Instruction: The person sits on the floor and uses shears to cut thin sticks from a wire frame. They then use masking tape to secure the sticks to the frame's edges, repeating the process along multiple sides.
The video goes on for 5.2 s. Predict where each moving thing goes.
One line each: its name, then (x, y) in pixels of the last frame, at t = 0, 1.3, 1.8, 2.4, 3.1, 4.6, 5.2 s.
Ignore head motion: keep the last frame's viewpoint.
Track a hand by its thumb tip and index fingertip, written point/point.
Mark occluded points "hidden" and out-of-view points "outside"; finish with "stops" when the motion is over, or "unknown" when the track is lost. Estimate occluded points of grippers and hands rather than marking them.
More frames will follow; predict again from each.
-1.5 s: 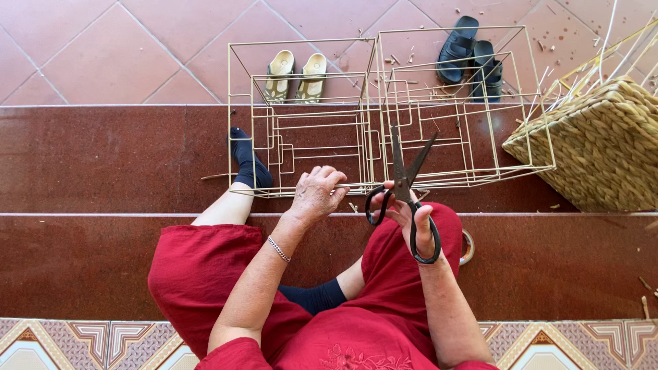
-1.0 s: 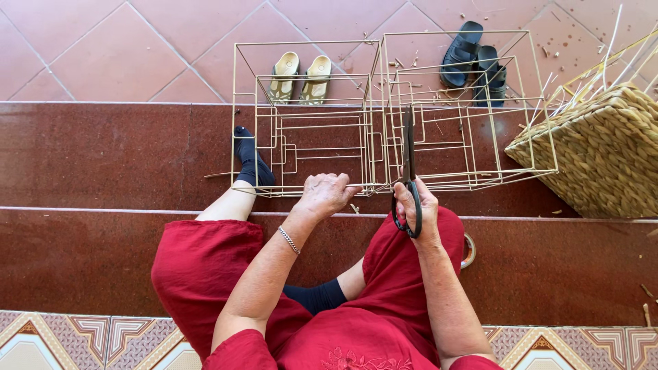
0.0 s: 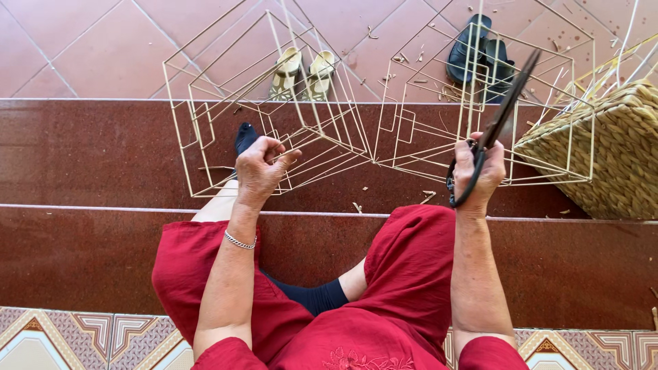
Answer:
black-handled metal shears: (483, 142) (505, 185) (384, 176) (381, 158) (400, 164) (517, 161) (491, 167)
large gold wire box frame: (265, 103) (275, 109) (275, 110) (273, 112) (256, 108) (316, 104) (340, 120)
small gold wire box frame: (276, 118) (264, 111) (263, 113) (262, 115) (248, 114) (314, 110) (334, 129)
nested stack of gold wire frames: (483, 103) (463, 103) (463, 103) (463, 103) (463, 103) (507, 106) (486, 113)
left hand: (301, 153)/(281, 151) (201, 133)/(210, 146) (203, 136)/(213, 149) (200, 140)/(211, 152) (209, 141)/(219, 153) (264, 173)/(273, 153) (252, 152)/(268, 136)
right hand: (461, 143)/(473, 139) (498, 195)/(488, 177) (396, 173)/(375, 173) (383, 155)/(368, 167) (389, 168)/(388, 161) (505, 161)/(517, 162) (471, 173)/(477, 167)

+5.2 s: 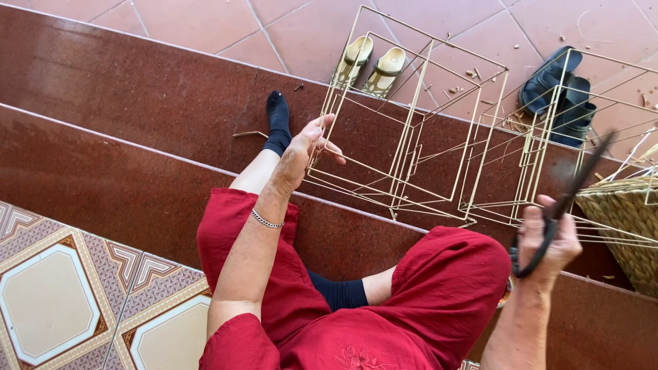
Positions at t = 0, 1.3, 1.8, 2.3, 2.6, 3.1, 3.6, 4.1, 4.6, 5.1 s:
black-handled metal shears: (555, 211) (401, 225) (368, 208) (349, 187) (349, 189) (360, 192) (374, 230) (395, 233) (392, 236) (391, 238)
large gold wire box frame: (409, 121) (418, 97) (412, 101) stops
small gold wire box frame: (401, 128) (407, 104) (400, 105) (399, 106) (401, 105) stops
nested stack of gold wire frames: (571, 154) (549, 139) stops
left hand: (317, 130)/(334, 118) (343, 157)/(341, 158) (335, 164)/(333, 162) (333, 171)/(333, 175) (335, 171)/(332, 174) (332, 169)/(332, 173) (343, 192)/(345, 185) (351, 169)/(353, 164) (350, 169)/(334, 168) (329, 161)/(325, 161)
right hand: (532, 211)/(538, 206) (410, 229)/(390, 226) (379, 207)/(357, 213) (363, 185)/(338, 189) (355, 187)/(337, 198) (372, 197)/(351, 197) (385, 232)/(361, 232) (395, 237)/(385, 233) (394, 244)/(381, 236) (394, 248)/(378, 237)

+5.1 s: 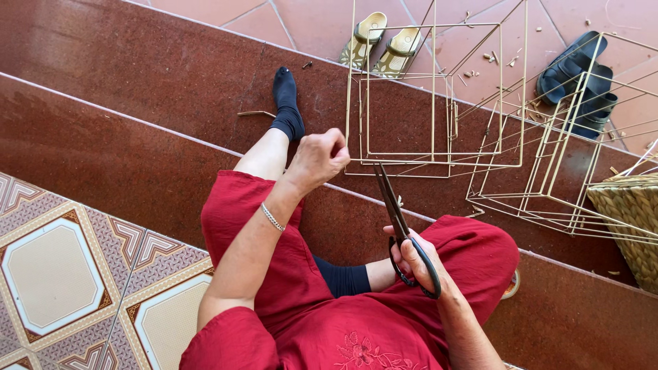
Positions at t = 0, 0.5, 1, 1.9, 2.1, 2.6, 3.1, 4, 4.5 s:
black-handled metal shears: (401, 231) (370, 212) (355, 196) (398, 209) (434, 206) (505, 211) (562, 228) (494, 156) (498, 148)
large gold wire box frame: (434, 87) (434, 94) (434, 94) (439, 90) (443, 88) (445, 95) (433, 100) (413, 99) (416, 96)
small gold wire box frame: (430, 96) (430, 96) (430, 96) (429, 95) (431, 94) (434, 101) (432, 112) (413, 109) (416, 106)
left hand: (344, 148)/(339, 147) (333, 168)/(332, 171) (333, 178)/(333, 181) (346, 158)/(349, 156) (355, 156)/(354, 158) (347, 134)/(351, 131) (336, 138)/(341, 132) (414, 209)/(416, 188) (407, 215)/(417, 190)
right hand: (404, 242)/(387, 229) (382, 218)/(359, 215) (371, 198)/(342, 192) (408, 225)/(384, 202) (439, 226)/(419, 199) (508, 226)/(487, 198) (557, 239)/(538, 215) (479, 157)/(492, 162) (481, 149)/(495, 159)

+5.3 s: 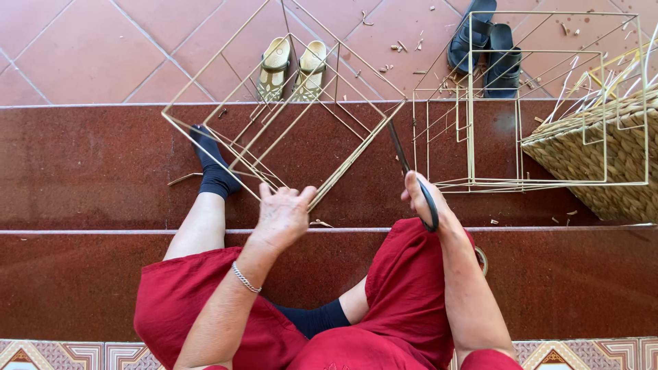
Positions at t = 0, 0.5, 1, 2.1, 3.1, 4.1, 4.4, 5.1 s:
black-handled metal shears: (409, 177) (429, 181) (429, 168) (406, 137) (402, 138) (416, 140) (405, 163) (390, 183)
large gold wire box frame: (286, 108) (280, 107) (275, 107) (279, 100) (274, 98) (277, 103) (279, 109) (281, 110)
left hand: (298, 206)/(311, 196) (358, 119)/(360, 113) (378, 110)/(376, 115) (410, 104)/(406, 100) (414, 102)/(410, 100) (320, 177)/(318, 171) (331, 161)/(330, 154) (305, 192)/(299, 190)
right hand: (410, 174)/(402, 186) (437, 186)/(417, 180) (414, 176)/(425, 170) (390, 146)/(411, 131) (392, 145)/(407, 131) (416, 144)/(402, 140) (403, 171)/(391, 164) (372, 195)/(386, 164)

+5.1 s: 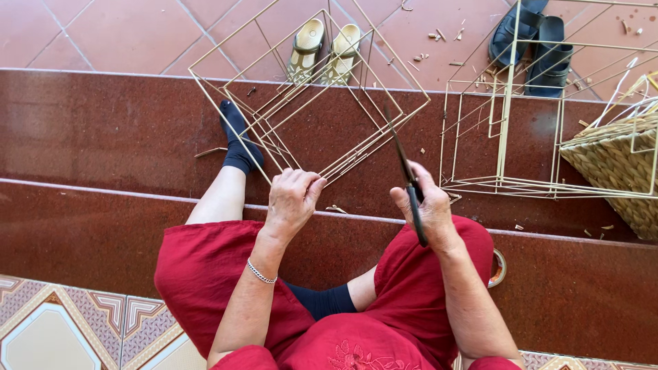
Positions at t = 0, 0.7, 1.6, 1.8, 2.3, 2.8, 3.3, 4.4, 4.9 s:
black-handled metal shears: (411, 183) (390, 153) (378, 133) (377, 118) (465, 90) (438, 76) (467, 71) (443, 102) (419, 131)
large gold wire box frame: (311, 98) (302, 95) (299, 92) (299, 92) (307, 88) (313, 86) (304, 80) (2, 249) (12, 282)
left hand: (325, 182)/(319, 180) (313, 188)/(303, 193) (312, 183)/(302, 191) (314, 182)/(304, 191) (289, 177)/(263, 164) (284, 165)/(289, 160) (243, 170)/(253, 159) outside outside
right hand: (391, 193)/(409, 163) (397, 178)/(388, 138) (398, 149)/(383, 127) (394, 150)/(376, 124) (443, 116)/(466, 76) (421, 105)/(441, 71) (439, 109)/(463, 65) (423, 111)/(439, 96) (401, 138)/(413, 125)

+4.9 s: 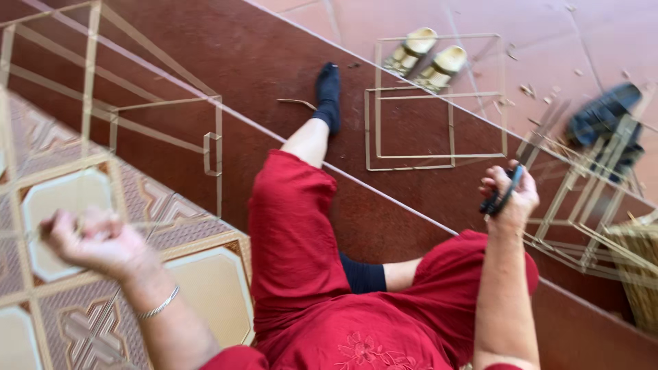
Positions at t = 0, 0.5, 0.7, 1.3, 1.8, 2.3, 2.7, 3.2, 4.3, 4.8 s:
black-handled metal shears: (517, 170) (503, 190) (507, 191) (506, 196) (497, 171) (505, 144) (502, 147) (531, 145) (521, 176) (538, 141)
large gold wire box frame: (108, 118) (141, 143) (144, 147) stops
small gold wire box frame: (436, 103) (436, 103) (436, 103) (430, 101) (428, 117) (427, 114) (424, 115) (425, 112) (456, 102) (425, 126)
left hand: (61, 216)/(55, 219) (100, 247)/(91, 249) (211, 192)/(207, 185) (435, 156)/(432, 153) (415, 154)/(413, 145) (415, 157)/(414, 149) (413, 157)/(412, 149) (416, 158)/(416, 153) (406, 110)/(410, 82) (434, 152)/(443, 134)
right hand: (498, 168)/(512, 163) (488, 186)/(499, 181) (493, 188)/(501, 184) (495, 193)/(505, 185) (466, 188)/(513, 166) (466, 169)/(529, 135) (475, 160)/(514, 146) (506, 152)/(524, 146) (497, 181)/(513, 171) (502, 163)/(549, 134)

